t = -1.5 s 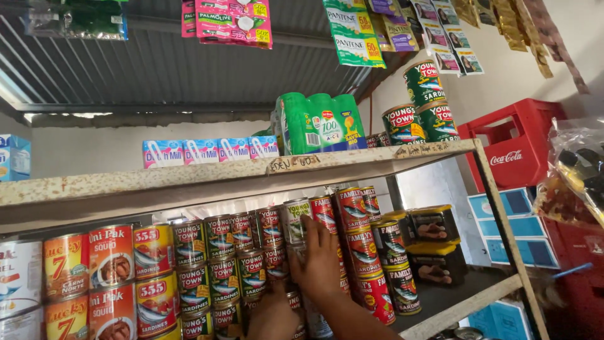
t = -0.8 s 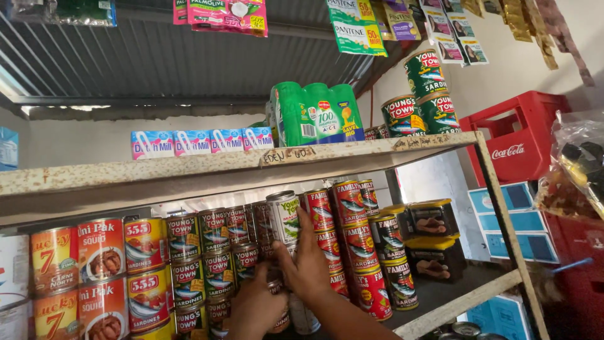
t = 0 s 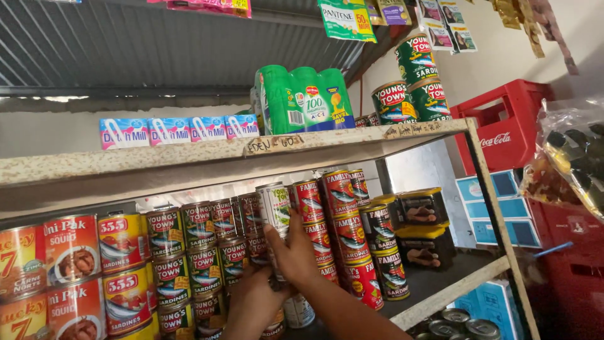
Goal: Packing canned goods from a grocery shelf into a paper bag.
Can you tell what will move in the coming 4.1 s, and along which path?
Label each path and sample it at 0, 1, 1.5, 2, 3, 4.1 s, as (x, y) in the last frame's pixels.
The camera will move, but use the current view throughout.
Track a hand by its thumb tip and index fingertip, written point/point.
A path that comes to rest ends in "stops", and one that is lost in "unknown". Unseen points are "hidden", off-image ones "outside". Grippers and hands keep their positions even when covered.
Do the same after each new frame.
white Young's Town mackerel can: (276, 207) (263, 212) (254, 195) (284, 199) outside outside
white Young's Town mackerel can: (281, 255) (276, 259) (274, 244) (301, 283) outside hidden
green Young's Town sardine can: (269, 314) (270, 316) (268, 300) outside outside outside
left hand: (295, 289)/(281, 263) (292, 285)/(280, 276) (291, 278)/(269, 244) (317, 327)/(282, 265) outside outside
right hand: (270, 226)/(286, 207) (259, 230)/(283, 205) (254, 223)/(279, 184) (282, 248)/(302, 187) outside outside

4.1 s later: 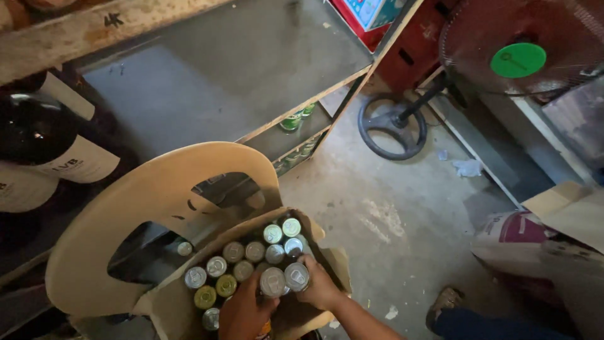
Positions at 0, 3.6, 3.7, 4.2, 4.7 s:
left hand: (277, 300)/(260, 268) outside unknown
right hand: (293, 293)/(297, 261) outside unknown

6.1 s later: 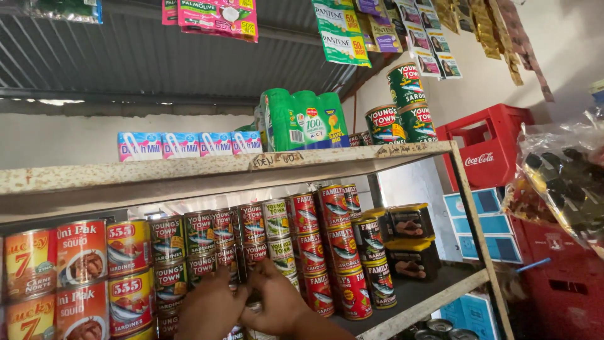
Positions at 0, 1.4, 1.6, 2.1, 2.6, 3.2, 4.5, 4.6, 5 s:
white Young's Town mackerel can: (261, 316) (218, 303) (231, 286) outside outside outside outside outside outside
green Young's Town sardine can: (219, 274) (186, 319) (194, 302) outside outside outside outside outside outside
left hand: (245, 286)/(225, 278) (208, 318)/(189, 288) (211, 304)/(175, 265) outside outside outside outside outside outside
right hand: (240, 313)/(242, 288) (205, 323)/(223, 258) (218, 311)/(228, 246) outside outside outside outside outside outside

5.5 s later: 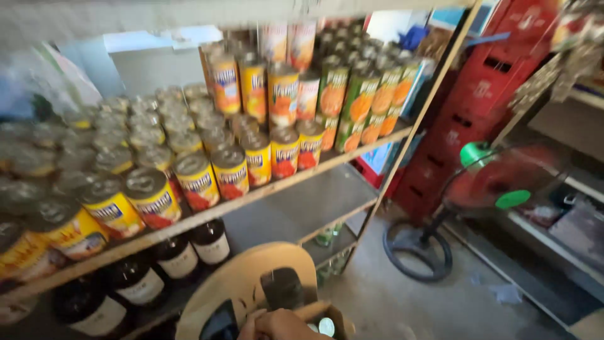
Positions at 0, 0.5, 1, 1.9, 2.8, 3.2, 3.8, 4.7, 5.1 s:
left hand: (262, 321)/(259, 305) (245, 207)/(246, 151) outside outside outside outside outside outside outside
right hand: outside/(258, 338) (242, 215)/(237, 205) outside outside outside outside outside outside outside

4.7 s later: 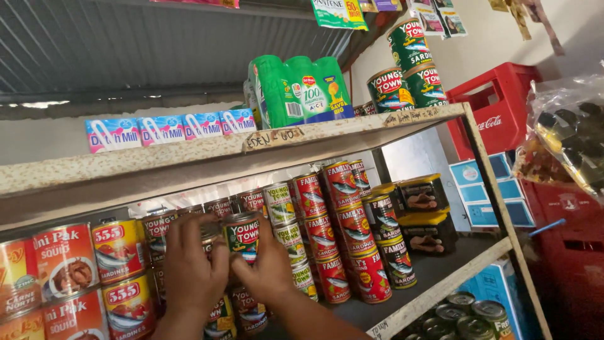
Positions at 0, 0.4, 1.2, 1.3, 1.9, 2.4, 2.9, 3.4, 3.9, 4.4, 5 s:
green Young's Town sardine can: (243, 239) (241, 241) outside outside outside outside outside outside hidden hidden hidden
green Young's Town sardine can: (208, 247) (189, 259) outside outside outside outside outside outside hidden hidden hidden
left hand: (219, 239)/(209, 218) (207, 225)/(175, 211) outside outside outside outside outside outside outside outside outside
right hand: (237, 253)/(260, 209) (220, 251)/(241, 211) outside outside outside outside outside outside outside outside outside/(306, 327)

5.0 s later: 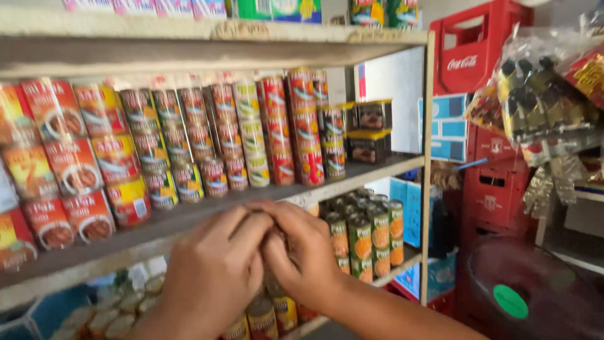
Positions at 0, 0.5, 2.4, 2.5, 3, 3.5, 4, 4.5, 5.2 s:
dark Young's Town sardine can: (214, 177) (214, 177) hidden hidden (211, 148) (209, 148) (209, 155) (206, 155) (263, 238)
green Young's Town sardine can: (188, 181) hidden hidden hidden hidden hidden (179, 168) (178, 163) (210, 258)
left hand: (259, 246)/(267, 223) (199, 156)/(201, 141) (196, 191)/(190, 178) (197, 180)/(190, 167) (206, 186)/(199, 162) unknown
right hand: (270, 229)/(254, 206) (204, 144)/(193, 123) (197, 203)/(198, 165) (197, 199)/(198, 156) (198, 160)/(223, 118) (197, 163)/(217, 121) (202, 158)/(224, 121) (195, 158)/(216, 120) (250, 254)/(268, 192)

